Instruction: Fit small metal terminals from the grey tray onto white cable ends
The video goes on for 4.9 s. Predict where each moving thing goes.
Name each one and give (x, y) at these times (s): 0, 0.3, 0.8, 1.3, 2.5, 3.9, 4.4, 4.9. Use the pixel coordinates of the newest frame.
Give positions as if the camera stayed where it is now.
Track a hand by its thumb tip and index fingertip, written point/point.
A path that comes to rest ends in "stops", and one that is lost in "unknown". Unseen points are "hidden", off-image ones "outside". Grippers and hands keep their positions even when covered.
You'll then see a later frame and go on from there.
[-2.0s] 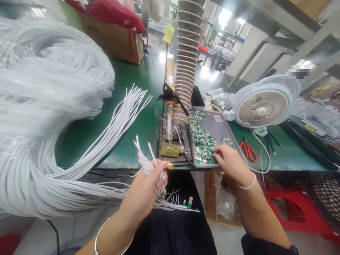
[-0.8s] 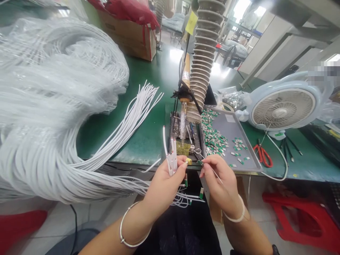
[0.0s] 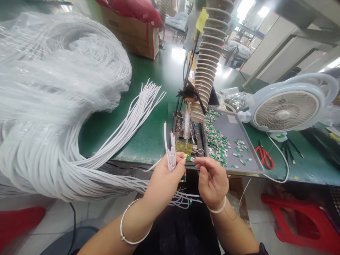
bunch of white cables: (171, 159) (172, 155) (171, 155) (170, 152) (169, 153) (171, 154) (173, 150) (172, 148)
thin solder wire: (213, 178) (210, 178) (208, 178) (205, 174) (204, 175) (207, 169) (208, 169) (209, 172)
small green and metal terminal: (190, 159) (190, 154) (189, 152) (189, 149) (188, 150) (184, 150) (187, 149) (186, 145)
left hand: (167, 157)/(166, 163) (168, 153)/(167, 156) (167, 153)/(165, 159) (165, 149)/(164, 154) (164, 150)/(163, 156) (165, 156)/(163, 163) (166, 152)/(164, 157) (165, 150)/(164, 154)
right hand: (182, 169)/(183, 160) (178, 168)/(175, 161) (177, 166)/(173, 160) (176, 162)/(172, 156) (175, 163)/(170, 157) (180, 164)/(179, 153) (179, 161)/(173, 155) (177, 159)/(171, 153)

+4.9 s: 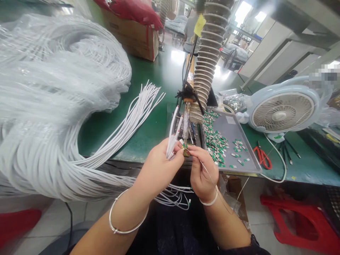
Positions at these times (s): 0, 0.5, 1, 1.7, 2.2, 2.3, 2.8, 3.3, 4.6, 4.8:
bunch of white cables: (171, 147) (170, 147) (170, 149) (169, 148) (168, 153) (167, 153) (169, 151) (169, 147) (158, 161) (159, 163)
small green and metal terminal: (184, 145) (184, 145) (183, 146) (184, 145) (185, 154) (185, 154) (187, 155) (187, 151) hidden hidden
left hand: (164, 150)/(163, 154) (164, 151)/(163, 155) (164, 150)/(163, 155) (163, 150)/(163, 155) (162, 153)/(162, 158) (161, 153)/(161, 159) (165, 151)/(164, 156) (164, 147)/(163, 155) (154, 156)/(160, 158) (154, 161)/(159, 164)
right hand: (176, 158)/(169, 153) (175, 159)/(168, 153) (175, 158)/(168, 153) (174, 158)/(168, 153) (175, 161)/(169, 157) (175, 161)/(169, 157) (175, 159)/(168, 156) (175, 156)/(168, 152) (183, 171)/(178, 165) (194, 170)/(187, 165)

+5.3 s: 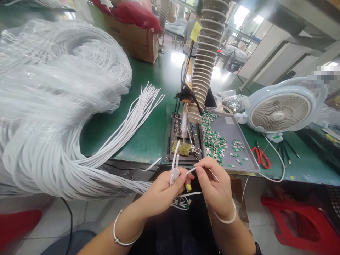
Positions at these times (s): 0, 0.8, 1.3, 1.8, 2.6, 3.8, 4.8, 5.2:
bunch of white cables: (174, 175) (166, 164) (164, 163) (164, 162) (164, 164) (167, 161) (167, 155) (166, 154)
thin solder wire: (215, 176) (232, 167) (228, 167) (230, 167) (232, 167) (201, 173) stops
small green and metal terminal: hidden hidden hidden (209, 150) (209, 150) (186, 158) (185, 153) (184, 151)
left hand: (170, 174)/(172, 183) (163, 164)/(163, 172) (164, 162)/(162, 168) (162, 162)/(162, 167) (163, 162)/(161, 168) (163, 159)/(161, 166) (162, 153)/(159, 160) (163, 153)/(159, 159)
right hand: (178, 169)/(175, 171) (199, 146)/(194, 143) (195, 149)/(190, 150) (197, 150)/(192, 150) (193, 150)/(192, 151) (171, 160)/(170, 160) (178, 166)/(178, 156) (173, 162)/(169, 157)

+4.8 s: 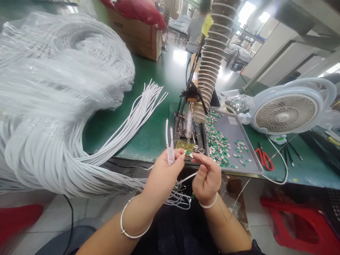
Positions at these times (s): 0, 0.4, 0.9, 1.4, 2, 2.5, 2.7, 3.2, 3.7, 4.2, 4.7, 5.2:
bunch of white cables: (171, 154) (170, 153) (171, 153) (171, 149) (171, 148) (170, 151) (170, 154) (172, 154) (172, 150) (172, 147) (172, 149) (166, 161)
thin solder wire: (206, 175) (207, 175) (206, 173) (204, 170) (205, 170) (205, 172) (203, 170) (202, 170) (204, 165) (204, 163) (203, 163) (202, 175)
small green and metal terminal: (189, 154) (189, 151) (190, 150) (191, 147) (191, 146) (189, 150) (189, 153) (187, 152) (187, 147) (187, 144) (187, 144) (189, 163)
left hand: (166, 153)/(162, 159) (166, 153)/(162, 159) (166, 152)/(163, 157) (167, 149)/(166, 151) (167, 149)/(166, 152) (166, 151)/(163, 155) (166, 153)/(163, 157) (167, 156)/(165, 159) (166, 151)/(165, 154) (167, 148)/(166, 152) (166, 149)/(166, 152) (162, 160)/(166, 168)
right hand: (181, 167)/(183, 157) (177, 162)/(173, 157) (177, 160)/(173, 155) (176, 157)/(172, 151) (177, 156)/(172, 150) (178, 159)/(172, 153) (176, 157)/(170, 152) (177, 160)/(174, 151) (177, 158)/(173, 153) (176, 155)/(172, 151) (175, 156)/(171, 151) (177, 167)/(170, 164)

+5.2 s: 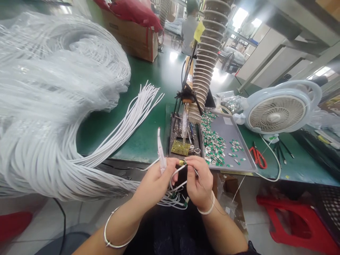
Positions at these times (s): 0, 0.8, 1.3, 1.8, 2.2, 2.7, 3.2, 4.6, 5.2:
bunch of white cables: (163, 161) (162, 164) (160, 163) (166, 160) (167, 160) (166, 163) (166, 155) (166, 149) (166, 154)
thin solder wire: (197, 174) (226, 167) (229, 164) (207, 170) (201, 170) (200, 172) (203, 178) (199, 170) (201, 171)
small green and metal terminal: hidden hidden (213, 147) (194, 152) (185, 156) (185, 158) (185, 153) (186, 146) (185, 152)
left hand: (158, 160)/(162, 168) (156, 167)/(154, 164) (157, 162)/(153, 162) (162, 158)/(161, 162) (163, 158)/(163, 167) (163, 159)/(162, 168) (163, 154)/(159, 163) (166, 147)/(163, 148) (166, 154)/(161, 158)
right hand: (173, 167)/(166, 164) (195, 148)/(191, 146) (196, 149)/(194, 147) (179, 155)/(177, 154) (171, 156)/(169, 156) (171, 159)/(168, 160) (180, 168)/(181, 157) (172, 156)/(167, 151) (176, 157)/(169, 151)

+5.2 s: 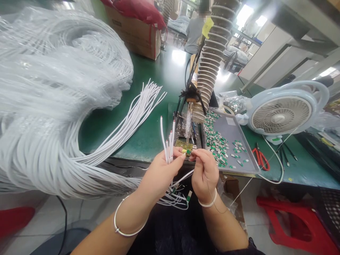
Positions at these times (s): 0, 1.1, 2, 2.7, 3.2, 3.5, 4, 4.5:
bunch of white cables: (169, 154) (171, 149) (171, 147) (165, 164) (166, 170) (167, 166) (168, 161) (167, 160)
thin solder wire: (205, 172) (204, 166) (202, 163) (210, 176) (234, 178) (236, 179) (229, 173) (208, 176)
small green and metal terminal: (189, 152) (187, 147) (187, 143) (182, 160) hidden hidden hidden hidden
small green and metal terminal: hidden hidden hidden hidden hidden (212, 159) (214, 150) (197, 163)
left hand: (169, 154)/(163, 158) (168, 150)/(165, 153) (166, 148)/(165, 151) (160, 162)/(163, 172) (161, 172)/(160, 171) (157, 171)/(159, 166) (160, 166)/(160, 164) (162, 159)/(161, 159)
right hand: (178, 158)/(172, 151) (176, 158)/(173, 153) (176, 155)/(172, 150) (186, 169)/(179, 167) (205, 165)/(199, 161) (196, 156)/(193, 155) (200, 152)/(193, 150) (183, 165)/(178, 164)

